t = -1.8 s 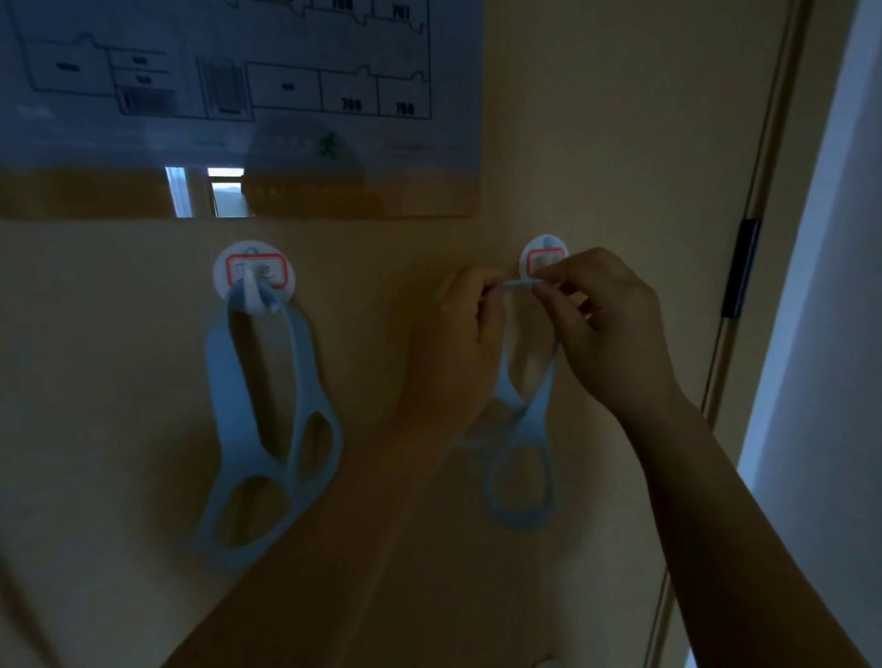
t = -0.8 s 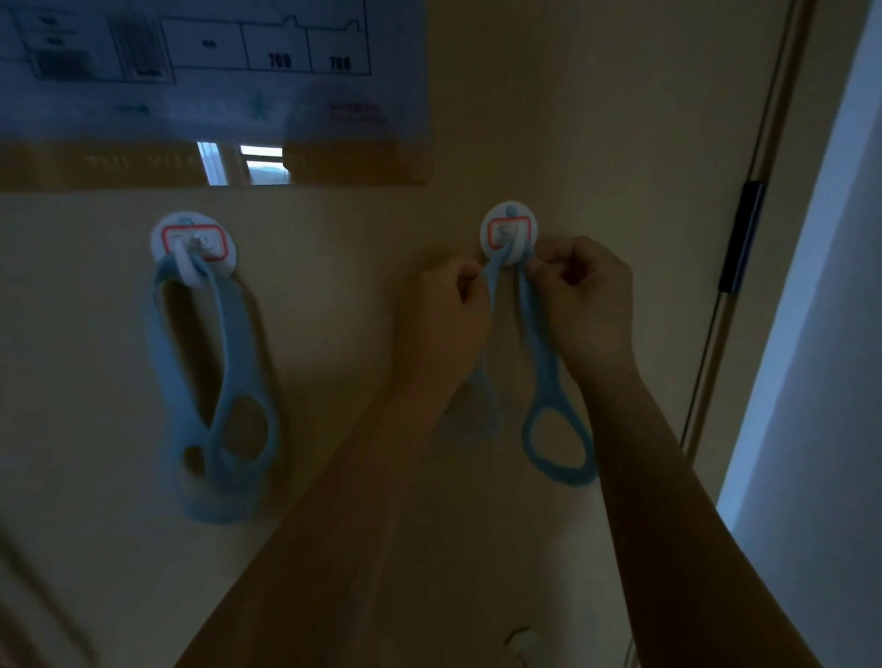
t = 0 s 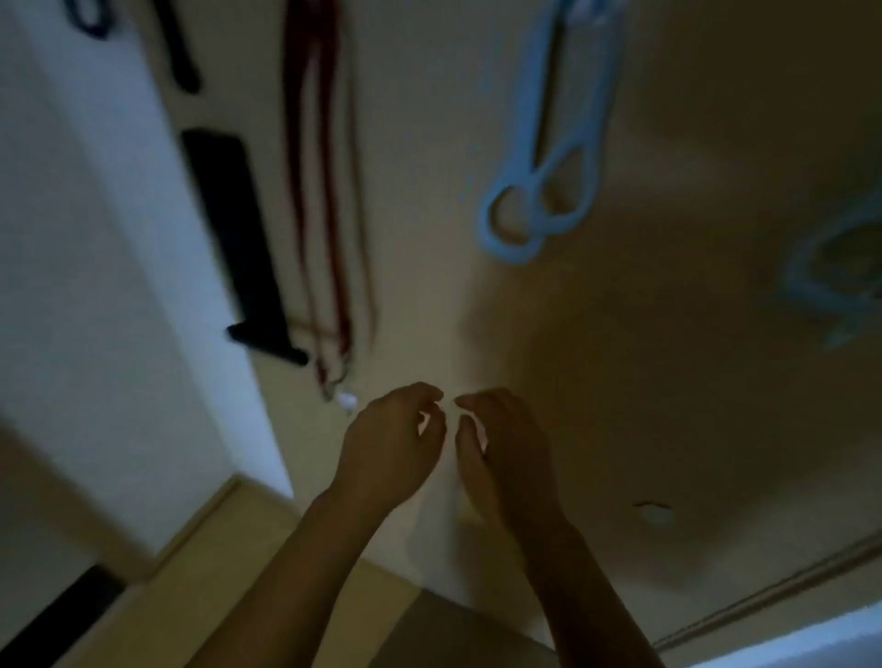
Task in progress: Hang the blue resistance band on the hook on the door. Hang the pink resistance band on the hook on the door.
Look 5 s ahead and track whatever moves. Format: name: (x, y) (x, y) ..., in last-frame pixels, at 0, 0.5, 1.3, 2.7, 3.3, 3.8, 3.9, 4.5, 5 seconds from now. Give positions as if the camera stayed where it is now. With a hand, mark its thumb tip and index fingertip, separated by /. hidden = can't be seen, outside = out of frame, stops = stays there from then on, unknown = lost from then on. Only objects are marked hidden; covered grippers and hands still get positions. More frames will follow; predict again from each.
left hand: (440, 404)/(445, 385) outside unknown
right hand: (463, 415)/(451, 409) outside unknown

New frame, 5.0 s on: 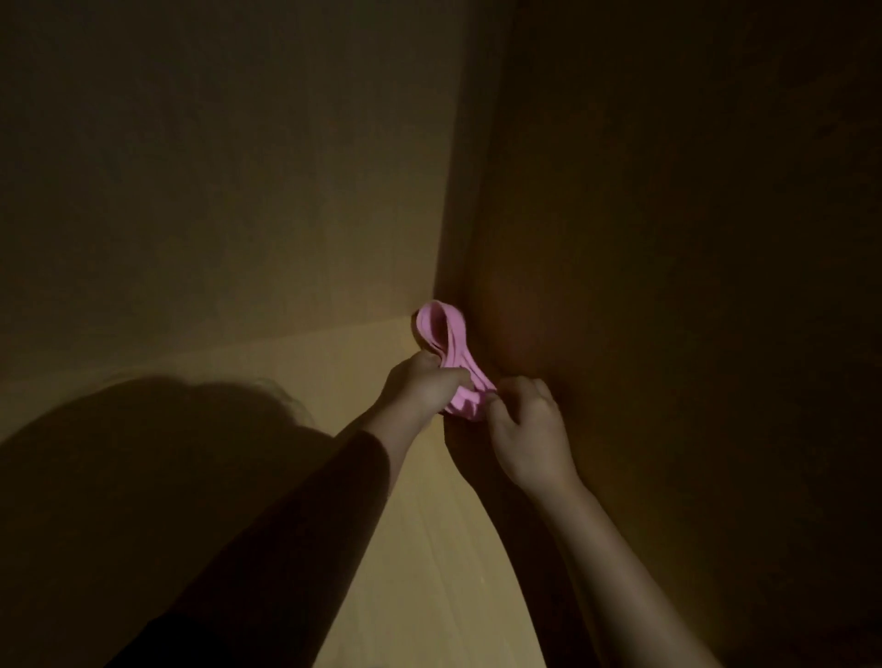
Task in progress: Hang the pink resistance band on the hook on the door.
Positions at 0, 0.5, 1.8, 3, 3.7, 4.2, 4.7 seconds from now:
pink resistance band: (453, 358) (501, 459) outside outside outside outside outside
pink resistance band: (458, 364) (507, 464) outside outside outside outside outside
left hand: (471, 376)/(464, 372) (530, 515)/(508, 510) outside outside outside outside outside
right hand: (490, 387)/(492, 380) (495, 402)/(480, 408) outside outside outside outside outside

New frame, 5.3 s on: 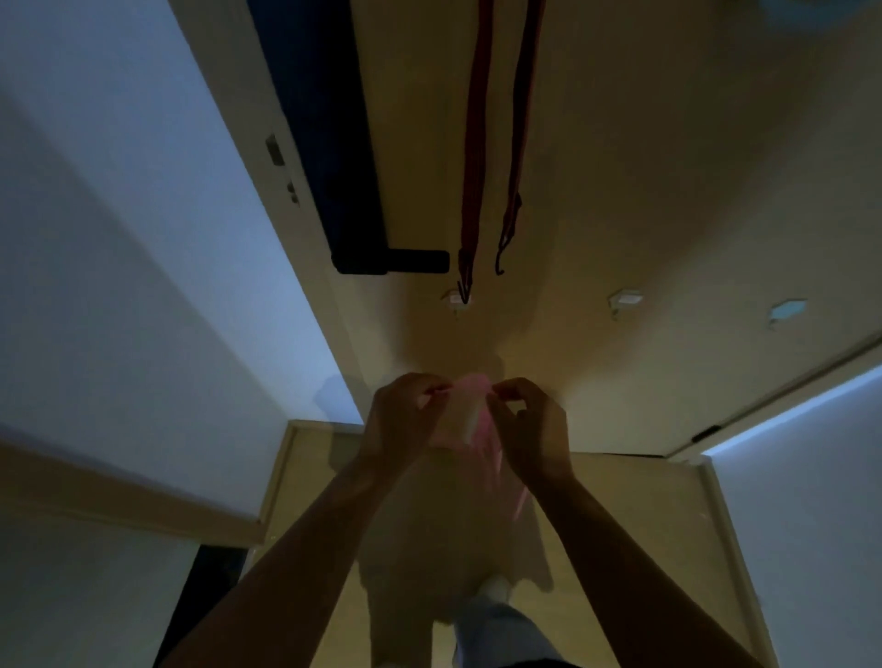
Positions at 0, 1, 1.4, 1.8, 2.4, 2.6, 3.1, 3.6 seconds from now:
pink resistance band: (466, 420) (454, 365) (455, 345) stops
pink resistance band: (487, 434) (482, 373) (485, 379) (480, 374) (554, 364) (586, 360) (629, 339) (617, 339)
left hand: (449, 387)/(447, 379) (443, 322)/(441, 326) (454, 327)/(442, 312) (482, 352)/(479, 343) (529, 332)/(526, 341) (576, 326)/(571, 326) (604, 315)/(603, 312) (590, 320)/(589, 317)
right hand: (488, 391)/(485, 386) (482, 327)/(478, 336) (482, 334)/(477, 345) (488, 315)/(476, 320) (561, 344)/(560, 342) (610, 344)/(607, 344) (648, 323)/(637, 323) (636, 317)/(623, 313)

